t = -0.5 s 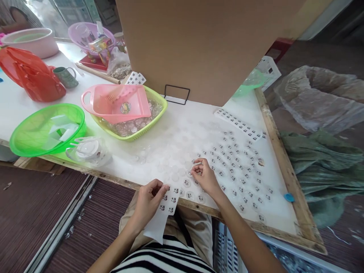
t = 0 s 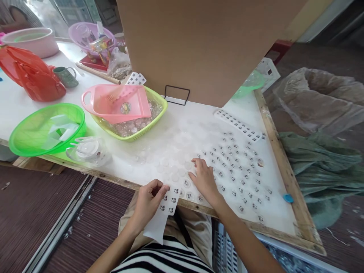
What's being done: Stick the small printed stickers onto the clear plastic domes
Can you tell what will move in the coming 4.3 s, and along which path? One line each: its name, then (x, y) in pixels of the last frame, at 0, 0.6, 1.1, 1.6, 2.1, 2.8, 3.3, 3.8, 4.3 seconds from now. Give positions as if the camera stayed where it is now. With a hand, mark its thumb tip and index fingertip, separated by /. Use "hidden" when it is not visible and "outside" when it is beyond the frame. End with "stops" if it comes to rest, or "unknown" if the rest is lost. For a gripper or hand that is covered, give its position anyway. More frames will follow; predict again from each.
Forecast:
white sticker strip: (162, 214) (161, 213) (161, 213) (161, 216) (162, 215) (154, 216) (145, 208) (143, 207) (148, 212)
left hand: (168, 186)/(163, 195) (166, 185)/(162, 195) (166, 185)/(161, 195) (168, 186)/(167, 190) (170, 186)/(166, 195) (164, 185)/(159, 194) (150, 177)/(147, 185) (147, 176)/(145, 184) (154, 179)/(151, 189)
right hand: (192, 170)/(191, 163) (188, 164)/(189, 167) (186, 163)/(188, 167) (174, 186)/(175, 189) (177, 181)/(179, 168) (185, 170)/(187, 161) (183, 169)/(182, 164) (176, 177)/(175, 179) (172, 174)/(172, 176)

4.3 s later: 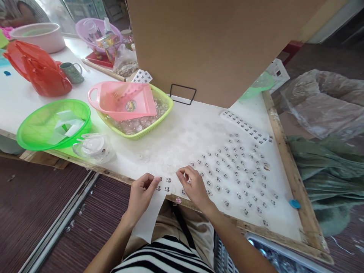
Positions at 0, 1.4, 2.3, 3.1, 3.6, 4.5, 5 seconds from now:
white sticker strip: (152, 210) (136, 203) (135, 203) (135, 204) (139, 207) (148, 206) (45, 209)
left hand: (159, 178)/(155, 187) (142, 175)/(143, 180) (142, 175)/(143, 181) (143, 176)/(144, 181) (150, 178)/(150, 186) (158, 180)/(152, 191) (51, 199)/(48, 193)
right hand: (177, 173)/(176, 175) (177, 178)/(180, 168) (175, 187)/(169, 178) (171, 175)/(169, 177) (160, 178)/(162, 175) (168, 175)/(170, 169) (166, 176)/(170, 165)

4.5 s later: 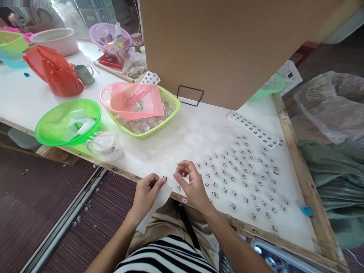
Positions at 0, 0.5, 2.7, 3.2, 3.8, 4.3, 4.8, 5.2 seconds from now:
white sticker strip: (157, 202) (67, 197) (61, 131) (66, 134) stops
white sticker strip: (254, 130) (254, 130) (254, 130) (254, 130) (257, 125) (221, 158) (169, 181) (144, 201)
left hand: (165, 178)/(159, 189) (68, 189)/(65, 184) (56, 131)/(54, 129) (119, 170)/(119, 167) (175, 185)/(182, 184) (196, 171)/(189, 151) (169, 192)/(163, 165) (149, 199)/(142, 173)
right hand: (176, 173)/(178, 168) (173, 175)/(177, 165) (178, 150)/(176, 152) (267, 131)/(273, 139) (273, 126)/(275, 139) (248, 144)/(243, 144) (161, 188)/(157, 188) (164, 204)/(150, 180)

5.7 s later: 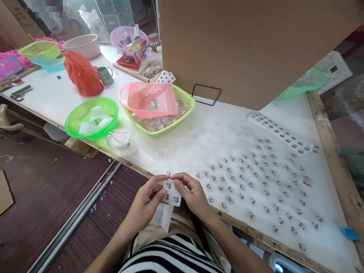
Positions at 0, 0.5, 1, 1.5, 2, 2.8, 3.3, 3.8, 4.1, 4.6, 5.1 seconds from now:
white sticker strip: (169, 199) (170, 191) (169, 193) (172, 192) (170, 187) (168, 186) (168, 188) (168, 189) (168, 190) (169, 189) (169, 192)
left hand: (168, 190)/(171, 177) (170, 184)/(171, 178) (170, 179)/(171, 184) (174, 182)/(175, 188) (169, 179)/(171, 182) (166, 177)/(167, 182) (166, 179)/(167, 182) (166, 178)/(167, 183) (166, 179)/(167, 183) (167, 179)/(168, 182) (169, 181)/(168, 180)
right hand: (175, 180)/(169, 180) (173, 186)/(171, 183) (181, 183)/(180, 183) (180, 178)/(184, 169) (201, 163)/(205, 155) (200, 166)/(203, 157) (200, 165)/(201, 155) (200, 166)/(197, 156) (196, 162)/(196, 163) (191, 167)/(190, 168) (181, 172)/(177, 171)

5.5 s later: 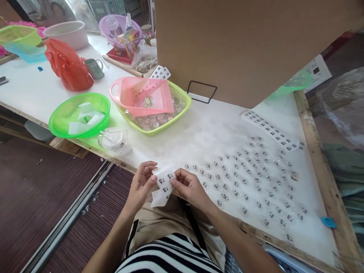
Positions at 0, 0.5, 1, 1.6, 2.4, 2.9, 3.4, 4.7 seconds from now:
white sticker strip: (163, 187) (168, 187) (172, 187) (172, 191) (175, 190) (184, 196) (193, 202) (192, 193)
left hand: (159, 176)/(158, 167) (168, 178)/(169, 181) (171, 179)/(170, 186) (172, 179)/(169, 189) (174, 181)/(169, 191) unknown
right hand: (171, 181)/(174, 184) (177, 179)/(177, 177) (181, 175)/(184, 167) (204, 159)/(212, 152) (204, 160)/(202, 149) (218, 157)/(219, 157) (228, 160)/(229, 160) (199, 178)/(200, 172)

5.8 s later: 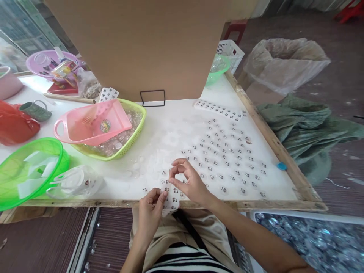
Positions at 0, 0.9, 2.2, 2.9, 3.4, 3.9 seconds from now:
white sticker strip: (171, 199) (165, 208) (161, 209) (162, 205) (161, 217) (159, 216)
left hand: (166, 192)/(163, 203) (161, 196)/(160, 206) (156, 191)/(155, 204) (158, 191)/(159, 199) (159, 198)/(158, 209) (158, 200)/(158, 210)
right hand: (172, 176)/(174, 165) (175, 153)/(169, 147) (163, 189)/(165, 190) (163, 183)/(161, 174) (158, 172)/(157, 161) (156, 175)/(148, 167)

